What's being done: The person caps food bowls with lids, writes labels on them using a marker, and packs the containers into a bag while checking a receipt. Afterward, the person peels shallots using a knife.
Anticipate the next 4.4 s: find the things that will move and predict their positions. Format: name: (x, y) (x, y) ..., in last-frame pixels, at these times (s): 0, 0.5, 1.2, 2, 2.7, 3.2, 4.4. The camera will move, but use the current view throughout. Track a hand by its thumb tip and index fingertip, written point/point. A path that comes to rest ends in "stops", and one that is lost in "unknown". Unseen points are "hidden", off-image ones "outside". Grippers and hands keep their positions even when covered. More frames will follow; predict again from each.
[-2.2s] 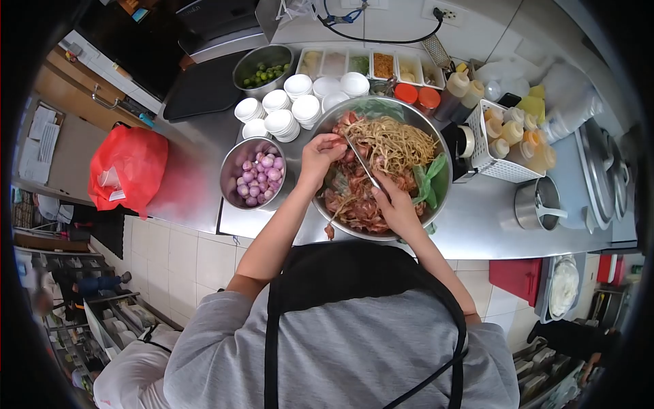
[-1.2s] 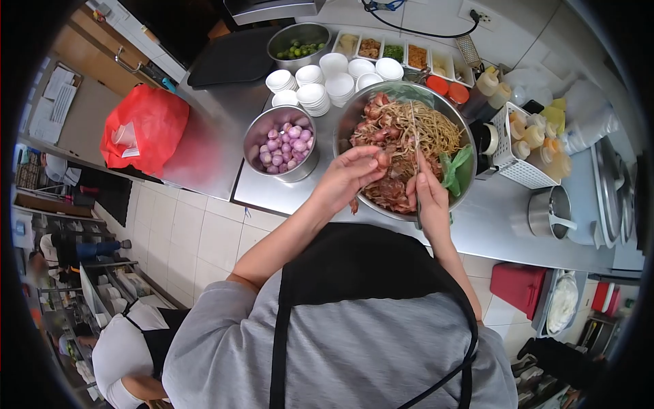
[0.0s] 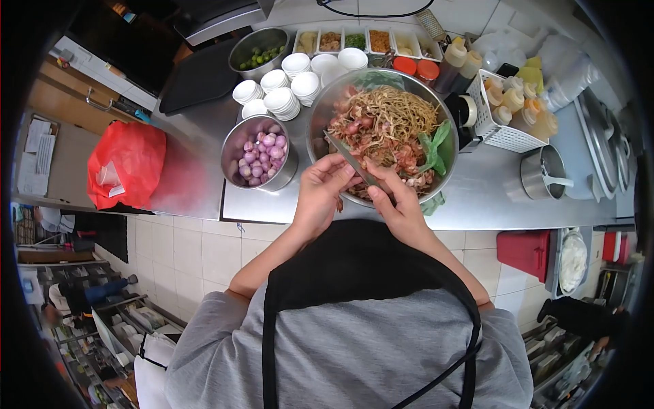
small kitchen knife: (364, 174) (368, 165) (390, 156) (368, 169) (371, 168) (369, 171) (386, 157)
shallot: (349, 169) (357, 164) (353, 157) stops
left hand: (350, 168)/(356, 156) (361, 169)/(358, 154) (350, 158)/(352, 145) (348, 159)/(352, 144) (346, 157)/(352, 145) (353, 161)/(358, 142) (354, 157)/(360, 140)
right hand: (372, 189)/(367, 165) (372, 180)/(373, 163) (392, 164)/(390, 148) (376, 182)/(367, 147) (380, 182)/(367, 155) (380, 177)/(368, 150) (394, 168)/(383, 147)

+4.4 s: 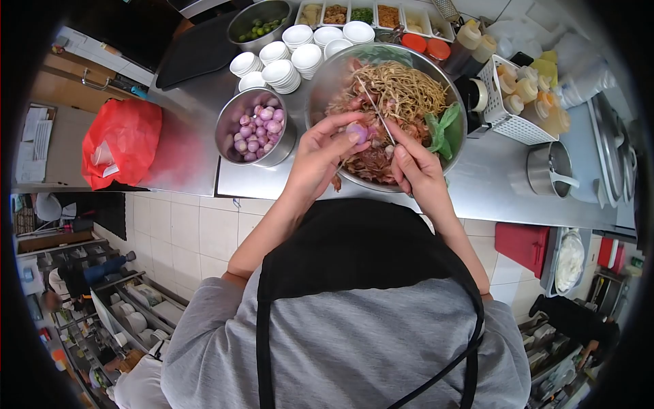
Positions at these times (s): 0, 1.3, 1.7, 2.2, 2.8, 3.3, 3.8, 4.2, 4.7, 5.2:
small kitchen knife: (390, 137) (380, 151) (388, 144) (384, 144) (392, 139) (377, 143) (392, 135) (378, 143) (391, 137) (399, 136)
right hand: (398, 150)/(388, 126) (388, 158)/(375, 130) (393, 157)/(380, 133) (391, 155)/(380, 131) (399, 154)/(393, 129) (383, 159)/(373, 129) (396, 147)/(386, 122) (383, 157)/(373, 128) (397, 151)/(389, 122) (404, 146)/(395, 122)

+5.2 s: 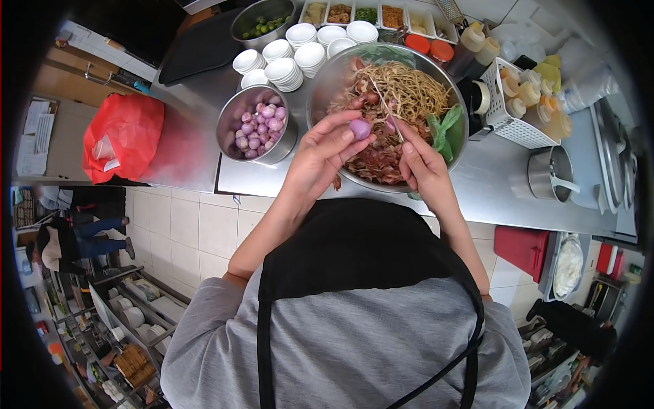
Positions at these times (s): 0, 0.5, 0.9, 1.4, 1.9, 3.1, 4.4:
small kitchen knife: (400, 136) (379, 148) (381, 146) (383, 149) (402, 138) (379, 144) (378, 143)
shallot: (359, 129) (360, 131) (359, 130) (361, 131) (330, 120) hidden hidden
shallot: hidden hidden hidden hidden hidden (339, 111) (361, 125)
left hand: (350, 132)/(358, 113) (348, 129)/(359, 120) (345, 127)/(358, 121) (347, 128)/(361, 122) (317, 119)/(333, 107) (355, 117)/(348, 107) (359, 133)/(363, 110)
right hand: (404, 147)/(396, 122) (386, 161)/(376, 130) (389, 162)/(378, 130) (394, 157)/(383, 128) (408, 149)/(396, 124) (386, 151)/(377, 131) (385, 152)/(379, 119)

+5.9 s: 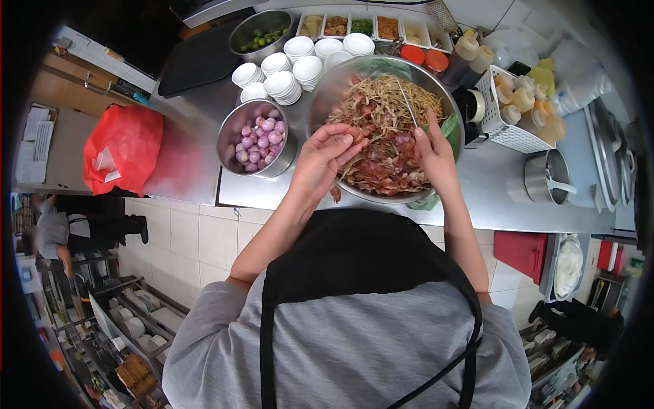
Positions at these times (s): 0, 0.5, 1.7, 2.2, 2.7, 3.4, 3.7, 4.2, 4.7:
small kitchen knife: (417, 127) (376, 156) (401, 128) (404, 137) (379, 152) (389, 153) (391, 150) (388, 148) (382, 152)
shallot: (354, 135) (357, 142) (371, 132) stops
left hand: (346, 137)/(351, 125) (354, 142)/(361, 131) (363, 135)/(367, 118) (362, 135)/(368, 119) (359, 136)/(365, 121) (361, 136)/(368, 124) (359, 136)/(367, 125) (357, 134)/(365, 123) (360, 132)/(369, 116)
right hand: (421, 129)/(427, 109) (382, 167)/(377, 135) (406, 141)/(403, 120) (408, 144)/(405, 120) (387, 168)/(377, 137) (394, 163)/(381, 135) (399, 157)/(382, 139) (397, 160)/(383, 134) (393, 157)/(382, 128)

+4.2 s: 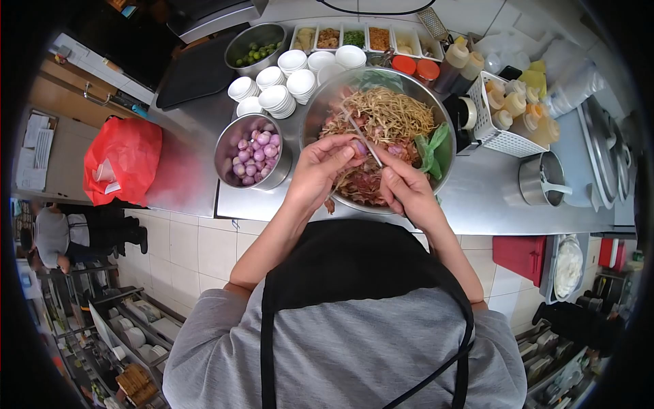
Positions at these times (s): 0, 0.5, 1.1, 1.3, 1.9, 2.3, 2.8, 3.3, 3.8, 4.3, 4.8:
small kitchen knife: (377, 161) (371, 165) (377, 157) (385, 152) (375, 159) (392, 145) (381, 156) (382, 153) (395, 141) (375, 158) (405, 136)
right hand: (386, 172)/(372, 147) (381, 170)/(370, 141) (383, 168)/(373, 142) (389, 167)/(380, 139) (383, 166)/(374, 139) (395, 157)/(385, 135) (390, 165)/(384, 134) (388, 164)/(377, 140) (401, 150)/(395, 126) (382, 167)/(369, 141) (408, 143)/(403, 122)

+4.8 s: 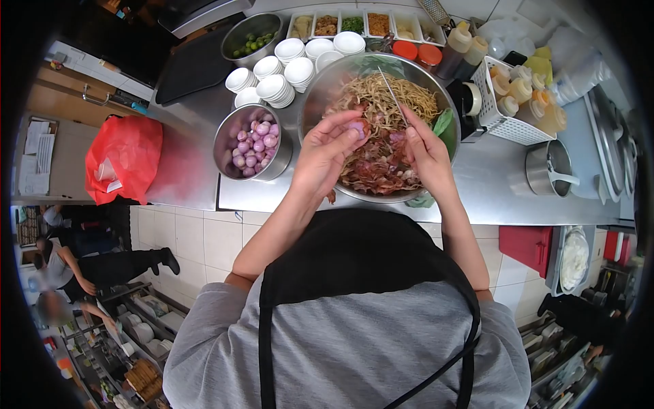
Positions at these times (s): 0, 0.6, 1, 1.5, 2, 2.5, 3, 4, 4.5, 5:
small kitchen knife: (406, 123) (391, 134) (415, 123) (376, 147) (387, 141) (385, 143) (413, 121) (386, 142) (384, 144) (399, 133)
right hand: (409, 129)/(404, 107) (395, 146)/(384, 121) (416, 128)/(413, 103) (385, 153)/(374, 123) (390, 153)/(378, 126) (389, 154)/(377, 128) (414, 131)/(407, 108) (391, 156)/(381, 128) (388, 157)/(378, 126) (404, 141)/(395, 114)

